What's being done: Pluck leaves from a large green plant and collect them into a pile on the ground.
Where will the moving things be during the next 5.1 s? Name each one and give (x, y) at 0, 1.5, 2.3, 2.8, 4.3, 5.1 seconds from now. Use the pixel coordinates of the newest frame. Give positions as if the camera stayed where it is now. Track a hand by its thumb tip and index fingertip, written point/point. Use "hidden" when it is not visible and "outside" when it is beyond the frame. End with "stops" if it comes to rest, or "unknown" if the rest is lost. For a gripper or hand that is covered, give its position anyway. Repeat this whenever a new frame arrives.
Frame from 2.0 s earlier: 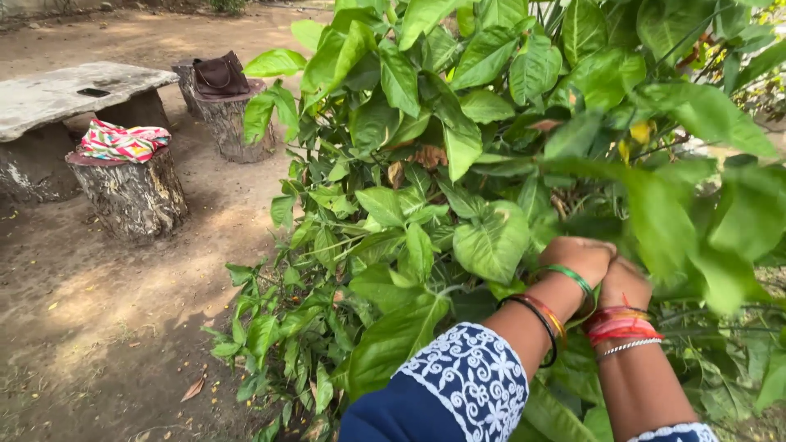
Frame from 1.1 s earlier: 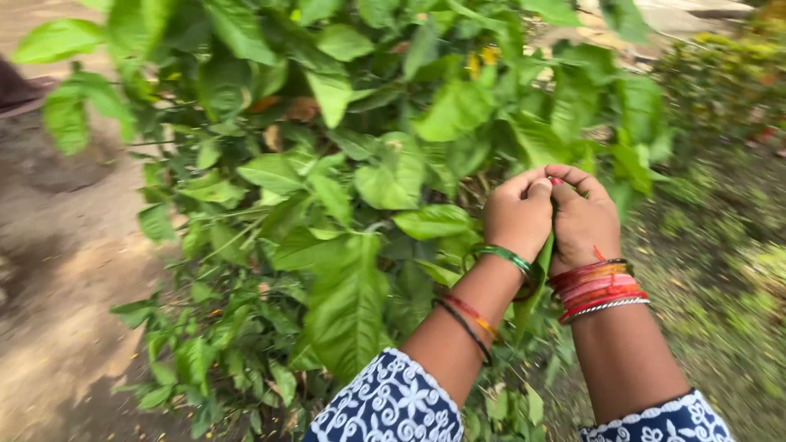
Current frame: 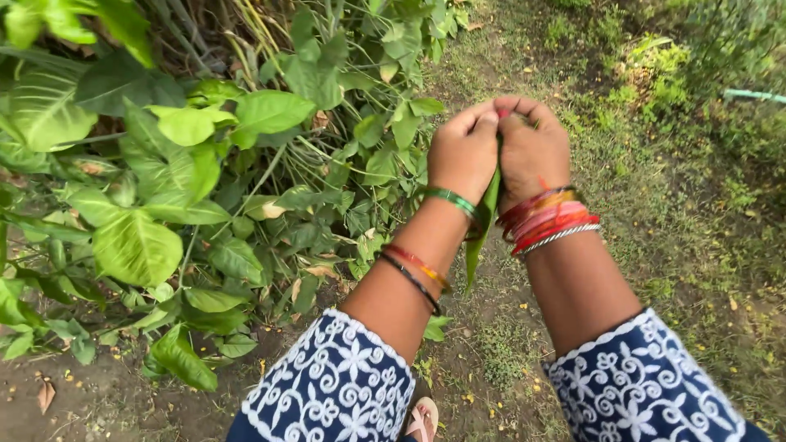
bunch of broad green leaves: (484, 219) (485, 301) (457, 306) (442, 295) (453, 289) (552, 218)
left hand: (491, 112)/(498, 102) (487, 255)/(484, 246) (450, 286)/(446, 281) (442, 287)/(415, 260) (450, 295)/(450, 281) (547, 227)/(540, 192)
right hand: (500, 115)/(499, 101) (490, 259)/(488, 256) (453, 291)/(454, 282) (442, 292)/(450, 259) (451, 302)/(451, 293) (548, 232)/(544, 221)

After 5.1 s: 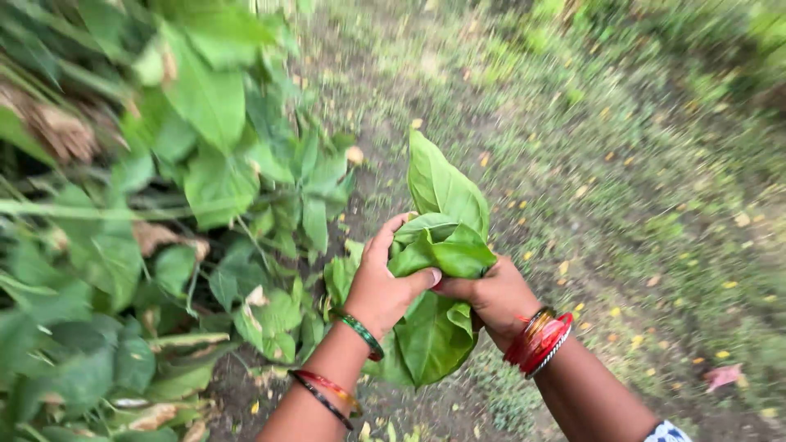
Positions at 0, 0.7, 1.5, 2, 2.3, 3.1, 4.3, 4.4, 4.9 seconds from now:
bunch of broad green leaves: (440, 258) outside outside outside outside outside outside outside outside
left hand: (434, 278)/(408, 216) outside outside outside outside outside outside outside outside
right hand: (439, 288)/(432, 261) outside outside outside outside outside outside outside outside

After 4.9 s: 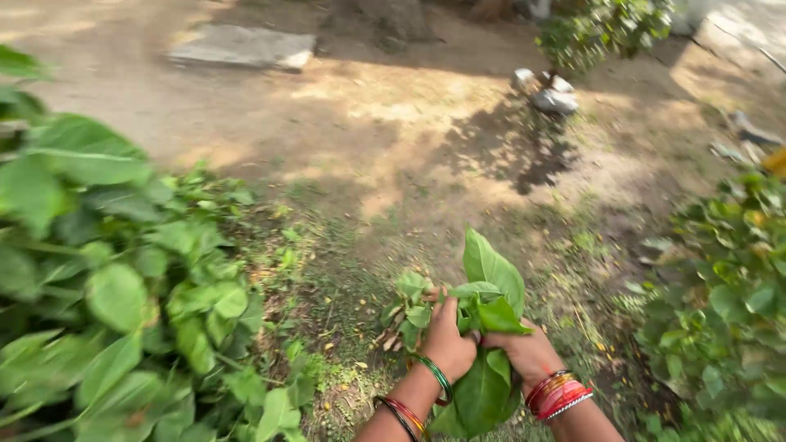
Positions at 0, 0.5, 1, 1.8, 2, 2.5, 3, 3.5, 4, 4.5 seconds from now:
bunch of broad green leaves: (486, 325) (465, 302) (475, 267) (437, 273) (434, 282) (428, 314) (422, 312) (419, 310) (412, 311) (413, 306)
left hand: (476, 333)/(462, 296) (460, 318)/(451, 290) (464, 295)/(456, 274) (437, 305)/(433, 289) (430, 313)/(425, 299) (419, 335)/(417, 326) (413, 331)/(410, 324) (407, 332)/(409, 307) stops
right hand: (483, 338)/(481, 320) (466, 320)/(466, 306) (470, 293)/(470, 285) (445, 306)/(445, 302) (439, 316)/(447, 308) (426, 343)/(428, 342) (422, 342)/(425, 341) (417, 345)/(437, 333) (413, 344)/(421, 322) (411, 342)/(422, 317)

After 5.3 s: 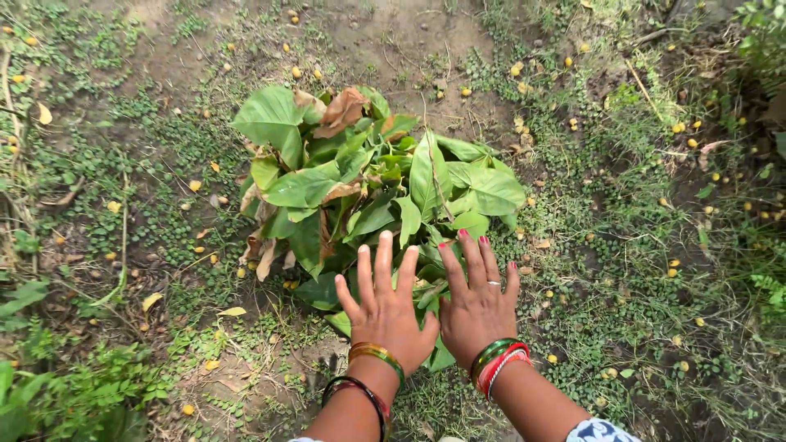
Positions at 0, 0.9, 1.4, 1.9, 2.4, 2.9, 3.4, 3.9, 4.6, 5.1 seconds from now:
bunch of broad green leaves: (432, 295) (419, 319) (430, 319) (427, 323) (427, 292) hidden hidden hidden hidden hidden
pile of green and brown leaves: (378, 199) (373, 205) (381, 218) (376, 223) (356, 203) (233, 152) stops
left hand: (432, 314)/(406, 246) (404, 307)/(324, 261) (441, 307)/(415, 251) (419, 301)/(344, 239) (433, 268)/(385, 213) (400, 213)/(334, 169) (328, 198)/(228, 121) unknown
right hand: (445, 302)/(447, 246) (429, 327)/(487, 262) (432, 312)/(446, 273) (442, 303)/(490, 264) (441, 272)/(464, 223) (420, 206)/(434, 170) (378, 161)/(369, 122) outside unknown

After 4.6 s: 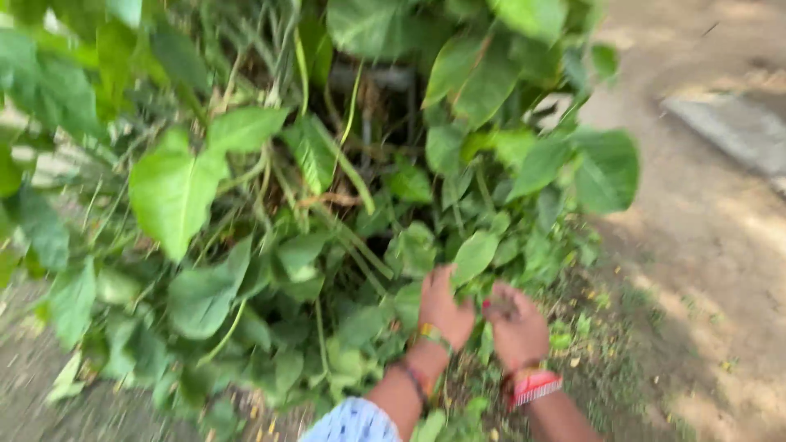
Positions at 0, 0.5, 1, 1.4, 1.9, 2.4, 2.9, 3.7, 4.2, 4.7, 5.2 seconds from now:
small handful of green leaves: hidden (465, 262) (465, 262) (465, 262) (465, 262) (452, 283) (460, 297) (470, 292) (468, 306) (461, 320) (431, 317)
left hand: (467, 296)/(452, 263) (463, 272)/(426, 228) (467, 282)/(423, 243) (451, 268)/(415, 255) (441, 261)/(396, 249) (459, 269)/(438, 267) (468, 278)/(458, 279) (473, 274)/(461, 278) (475, 239)/(476, 236) (455, 270)/(440, 265) (423, 286)/(417, 273)
right hand: (488, 304)/(495, 284) (464, 265)/(496, 238) (467, 271)/(492, 240) (462, 274)/(482, 249) (458, 272)/(475, 250) (463, 266)/(465, 266) (465, 265)/(468, 270) (473, 256)/(469, 250) (471, 245)/(463, 243) (460, 275)/(452, 272) (429, 283)/(427, 273)

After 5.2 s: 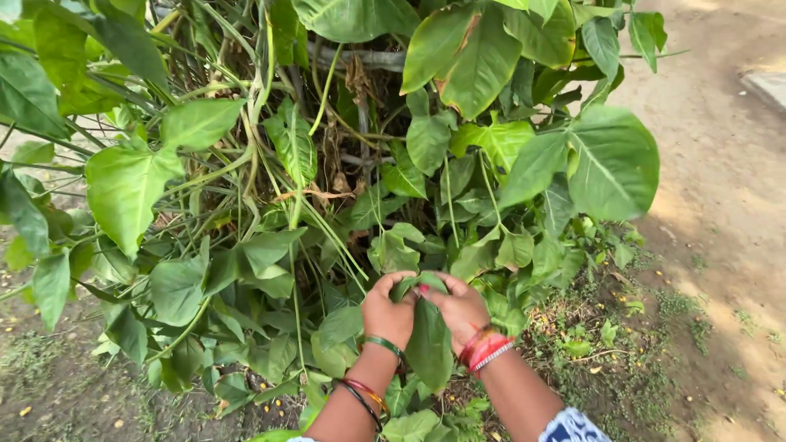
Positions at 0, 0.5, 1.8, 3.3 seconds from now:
small handful of green leaves: (426, 325) (393, 334) outside outside
left hand: (416, 291)/(410, 276) (395, 309)/(394, 288) outside outside
right hand: (424, 287)/(423, 274) (403, 313)/(403, 299) outside outside

